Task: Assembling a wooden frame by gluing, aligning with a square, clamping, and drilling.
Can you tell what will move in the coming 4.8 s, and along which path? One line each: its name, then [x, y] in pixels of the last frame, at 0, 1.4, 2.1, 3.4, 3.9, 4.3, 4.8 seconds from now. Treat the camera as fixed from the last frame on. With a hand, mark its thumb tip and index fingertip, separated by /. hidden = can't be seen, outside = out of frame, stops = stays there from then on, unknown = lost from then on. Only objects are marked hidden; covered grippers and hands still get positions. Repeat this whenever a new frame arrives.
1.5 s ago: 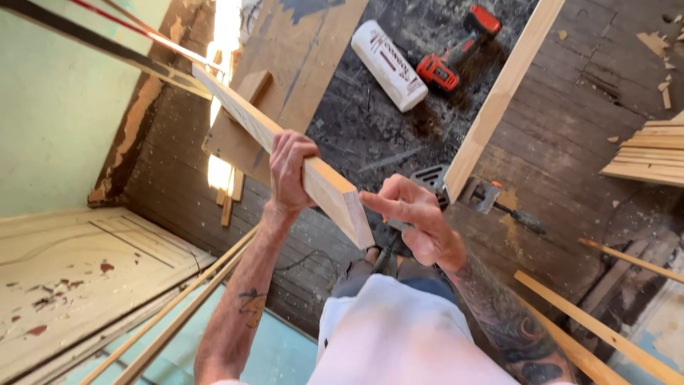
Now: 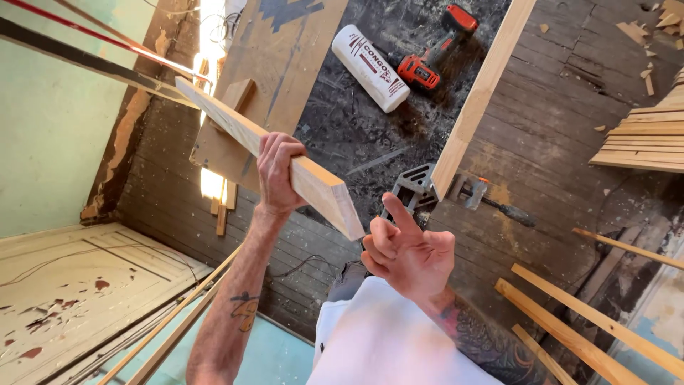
pale mitered pine board: [262, 144] [279, 144] [280, 132] [267, 134] [281, 144] [303, 141] [307, 144]
left hand: [312, 166]/[305, 160] [329, 162]/[319, 155] [379, 194]/[384, 180] [264, 147]/[278, 127] [271, 156]/[288, 128] [370, 192]/[385, 169] [370, 198]/[386, 175]
right hand: [431, 234]/[387, 192] [430, 260]/[387, 209] [426, 233]/[462, 200] [437, 226]/[472, 218] [439, 240]/[478, 227] [455, 246]/[470, 230] [438, 263]/[445, 249]

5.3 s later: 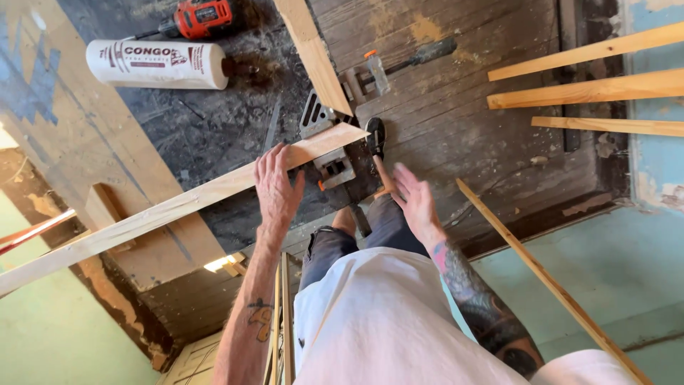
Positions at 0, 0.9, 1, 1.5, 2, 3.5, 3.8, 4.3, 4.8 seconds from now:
pale mitered pine board: [190, 201] [104, 251] [104, 251] [104, 251] [104, 251] [199, 195] [198, 195] [201, 191] [204, 190]
left hand: [303, 174]/[289, 146] [199, 249]/[193, 183] [187, 265]/[195, 189] [129, 288]/[134, 175] [206, 145]/[172, 106] [371, 135]/[312, 125] [372, 133]/[313, 124] [370, 137]/[314, 121] [368, 131]/[313, 122]
right hand: [416, 180]/[401, 162] [243, 306]/[221, 222] [227, 305]/[199, 229] [250, 352]/[229, 240] [332, 224]/[320, 182] [330, 67]/[317, 25] [331, 72]/[319, 35] [332, 74]/[323, 31] [334, 76]/[328, 41]

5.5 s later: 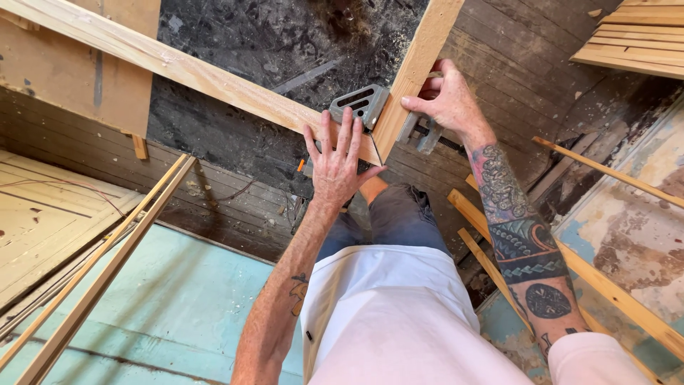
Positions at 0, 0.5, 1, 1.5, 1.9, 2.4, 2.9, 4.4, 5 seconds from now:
pale mitered pine board: [190, 72] [196, 73] [202, 72] [197, 70] [185, 54] [172, 55] [154, 47] [183, 59] [172, 59]
tan mitered pine board: [414, 72] [412, 76] [416, 73] [412, 68] outside outside [426, 33] [412, 53] [414, 53]
left hand: [392, 167]/[357, 119] [390, 167]/[362, 120] [392, 168]/[363, 121] [387, 165]/[362, 114] [388, 166]/[367, 109] [379, 168]/[370, 111] [376, 163]/[361, 104] [372, 162]/[353, 113] [366, 172]/[368, 147]
right hand: [403, 101]/[421, 70] [403, 103]/[446, 64] [405, 104]/[422, 72] outside outside outside outside outside [447, 148]/[454, 126]

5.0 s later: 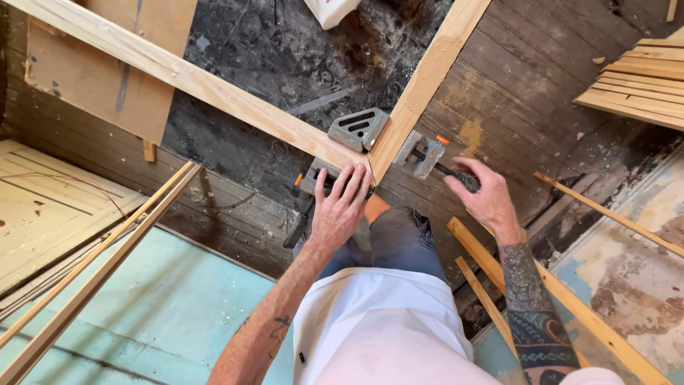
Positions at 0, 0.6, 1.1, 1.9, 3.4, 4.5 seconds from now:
pale mitered pine board: [192, 80] [198, 86] [231, 104] [259, 118] [259, 117] [212, 97]
gray metal corner clamp with screw handles: [363, 139] [363, 139] [363, 138] [364, 140] [364, 138] [355, 123]
left hand: [367, 198]/[371, 174] [375, 186]/[374, 169] [377, 186]/[374, 170] [378, 185]/[377, 172] [381, 184]/[377, 172] [359, 198]/[371, 172]
right hand: [446, 181]/[455, 161] [450, 188]/[457, 169] [461, 190]/[473, 176] [467, 200]/[476, 181] [486, 185]/[475, 180] [294, 233]/[303, 226]

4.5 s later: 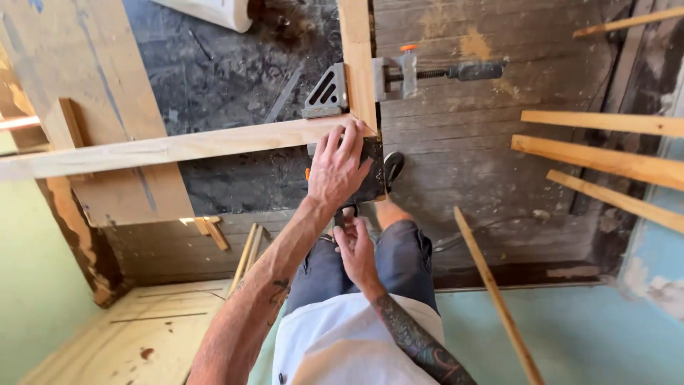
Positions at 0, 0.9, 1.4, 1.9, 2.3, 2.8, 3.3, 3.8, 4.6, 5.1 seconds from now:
pale mitered pine board: [187, 147] [176, 148] [171, 148] [170, 146] [173, 146] [175, 144] [173, 143] [174, 144] [176, 143] [204, 139]
left hand: [369, 159]/[359, 125] [359, 152]/[355, 123] [358, 154]/[356, 124] [356, 151]/[357, 124] [354, 149]/[356, 123] [356, 150]/[357, 122] [355, 150]/[356, 124] [357, 150]/[358, 123] [374, 134]/[355, 124] [372, 131]/[355, 123]
right hand: [337, 228]/[344, 219] [323, 224]/[338, 214] [341, 220]/[323, 222] [338, 221]/[334, 215] [346, 214]/[318, 218] [332, 217]/[334, 211] [336, 218]/[323, 216] [340, 213]/[322, 227] outside outside/[362, 7]

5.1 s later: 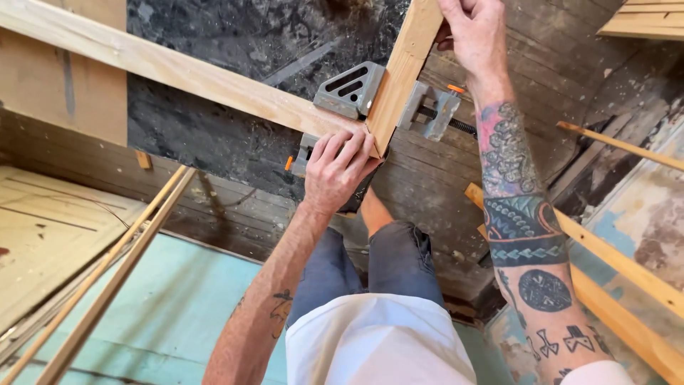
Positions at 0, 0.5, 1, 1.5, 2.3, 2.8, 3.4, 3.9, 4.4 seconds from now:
pale mitered pine board: [182, 72] [190, 76] [192, 78] [191, 74] [199, 77] [202, 83] [199, 81] [167, 67] [173, 66]
left hand: [383, 155]/[369, 138] [383, 154]/[368, 139] [385, 154]/[373, 137] [385, 152]/[376, 136] [382, 154]/[377, 136] [383, 156]/[377, 139] [384, 154]/[374, 137] [370, 161]/[372, 141] [374, 183]/[375, 141]
right hand: outside/[435, 12] outside outside/[441, 17] [469, 54]/[462, 45] [494, 149]/[497, 124] [474, 143]/[496, 138] [471, 156]/[495, 120] [347, 223]/[347, 221] [385, 147]/[371, 119]

